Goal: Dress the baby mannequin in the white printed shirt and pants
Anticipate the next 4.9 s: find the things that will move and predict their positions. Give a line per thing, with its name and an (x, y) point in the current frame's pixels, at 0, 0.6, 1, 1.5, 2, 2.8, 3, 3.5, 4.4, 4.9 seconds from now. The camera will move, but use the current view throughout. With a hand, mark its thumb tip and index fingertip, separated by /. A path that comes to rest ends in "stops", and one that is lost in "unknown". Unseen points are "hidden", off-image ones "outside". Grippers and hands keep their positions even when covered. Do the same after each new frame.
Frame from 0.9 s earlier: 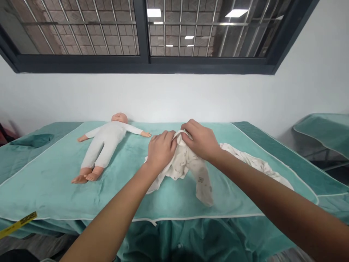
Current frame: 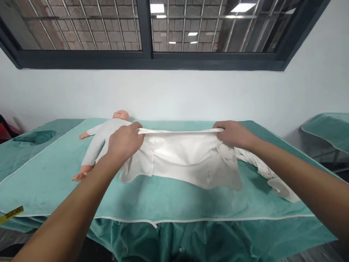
white printed baby shirt: (181, 154) (177, 155) (175, 154) (174, 148) (173, 149) (169, 149) (168, 149) (181, 144) (180, 143) (179, 146)
left hand: (140, 134)/(142, 133) (146, 138)/(144, 140) (169, 144)/(169, 142) (163, 139)/(166, 129) (164, 138)/(164, 134) (152, 165)/(157, 162) (153, 163)/(155, 168) (134, 150)/(133, 147) (130, 144)/(131, 140) (132, 148)/(134, 144)
right hand: (222, 137)/(215, 137) (206, 139)/(205, 141) (180, 143)/(180, 140) (181, 139)/(182, 129) (179, 138)/(182, 133) (175, 140)/(177, 136) (173, 147)/(175, 141) (163, 145)/(164, 139) (160, 143)/(160, 137) (155, 152)/(156, 145)

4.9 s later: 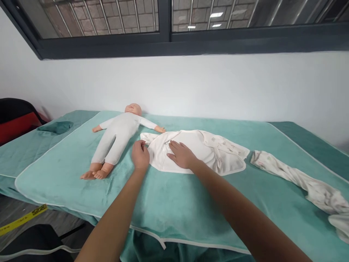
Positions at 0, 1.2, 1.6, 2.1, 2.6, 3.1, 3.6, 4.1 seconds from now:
white printed baby shirt: (196, 149) (188, 153) (187, 153) (187, 153) (184, 154) (186, 153) stops
right hand: (168, 155)/(168, 145) (219, 174)/(209, 167) (221, 173)/(217, 174) (213, 167)/(204, 165) (195, 143)/(201, 137) (192, 157)/(196, 149) (217, 168)/(210, 158) (222, 144)/(218, 144)

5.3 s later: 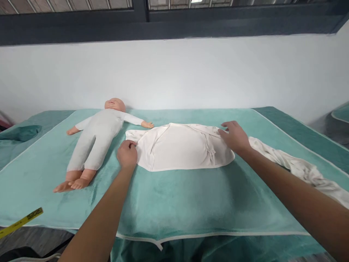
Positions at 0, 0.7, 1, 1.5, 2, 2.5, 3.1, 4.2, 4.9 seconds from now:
left hand: (131, 147)/(136, 146) (131, 147)/(136, 146) (131, 147)/(136, 146) (131, 146)/(136, 145) (132, 147)/(136, 146) (132, 147)/(136, 145) (132, 146)/(136, 146) (131, 146)/(131, 137) (133, 140)/(134, 138)
right hand: (221, 130)/(221, 128) (202, 142)/(196, 134) (214, 131)/(211, 128) (217, 133)/(218, 133) (215, 130)/(213, 127) (202, 130)/(206, 132) (208, 126)/(208, 128) (186, 151)/(183, 145) (154, 145)/(156, 138)

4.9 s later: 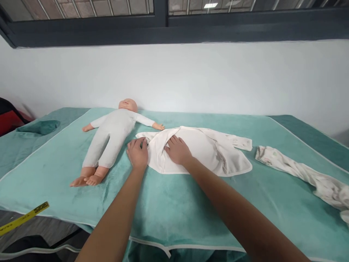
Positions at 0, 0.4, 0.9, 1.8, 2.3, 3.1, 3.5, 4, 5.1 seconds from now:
white printed baby shirt: (195, 151) (195, 151) (195, 150) (196, 150) (186, 156) (195, 150) (196, 151) (189, 152) (190, 152)
left hand: (144, 142)/(145, 139) (137, 145)/(139, 141) (138, 146)/(139, 137) (142, 145)/(145, 142) (145, 143)/(145, 140) (143, 142)/(143, 140) (142, 142)/(144, 142) (141, 142)/(144, 142) (169, 179)/(169, 177)
right hand: (165, 148)/(166, 140) (163, 154)/(162, 147) (166, 148)/(167, 138) (165, 148)/(169, 139) (180, 139)/(184, 132) (161, 152)/(161, 147) (155, 163)/(159, 152) (194, 139)/(198, 133) (205, 179)/(208, 164)

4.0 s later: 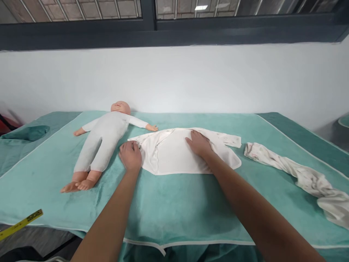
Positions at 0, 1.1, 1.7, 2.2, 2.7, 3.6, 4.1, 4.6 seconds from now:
baby mannequin: (108, 130) (108, 130) (108, 130) (108, 130) (106, 128) (115, 128) (152, 129) (186, 140)
left hand: (134, 144)/(137, 144) (161, 178)/(162, 177) (161, 175)/(160, 178) (127, 159)/(129, 154) (103, 141)/(96, 134) (93, 128)/(102, 123) (129, 137)/(132, 125) (170, 144)/(169, 133)
right hand: (187, 138)/(190, 132) (197, 176)/(200, 162) (217, 173)/(210, 172) (192, 164)/(194, 169) (103, 140)/(111, 128) (113, 110)/(127, 108) (140, 106)/(148, 107) (181, 118)/(189, 115)

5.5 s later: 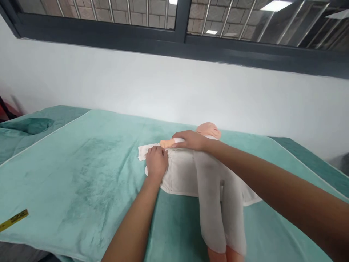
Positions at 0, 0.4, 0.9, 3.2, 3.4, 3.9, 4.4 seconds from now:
white printed baby shirt: (184, 173) (182, 172) (183, 174) (201, 159) (200, 164) (204, 173) (236, 186)
baby mannequin: (214, 167) (218, 169) (220, 159) (209, 164) (208, 164) (219, 165) (216, 166)
left hand: (164, 152)/(164, 152) (159, 147)/(159, 150) (171, 150)/(171, 150) (213, 196)/(206, 180) (204, 205)/(205, 189) (207, 160)/(204, 155) (236, 149)/(230, 140)
right hand: (173, 147)/(171, 143) (173, 152)/(174, 151) (179, 150)/(177, 146) (223, 159)/(214, 155) (222, 158)/(214, 153) (226, 159)/(217, 158) (228, 160)/(217, 151)

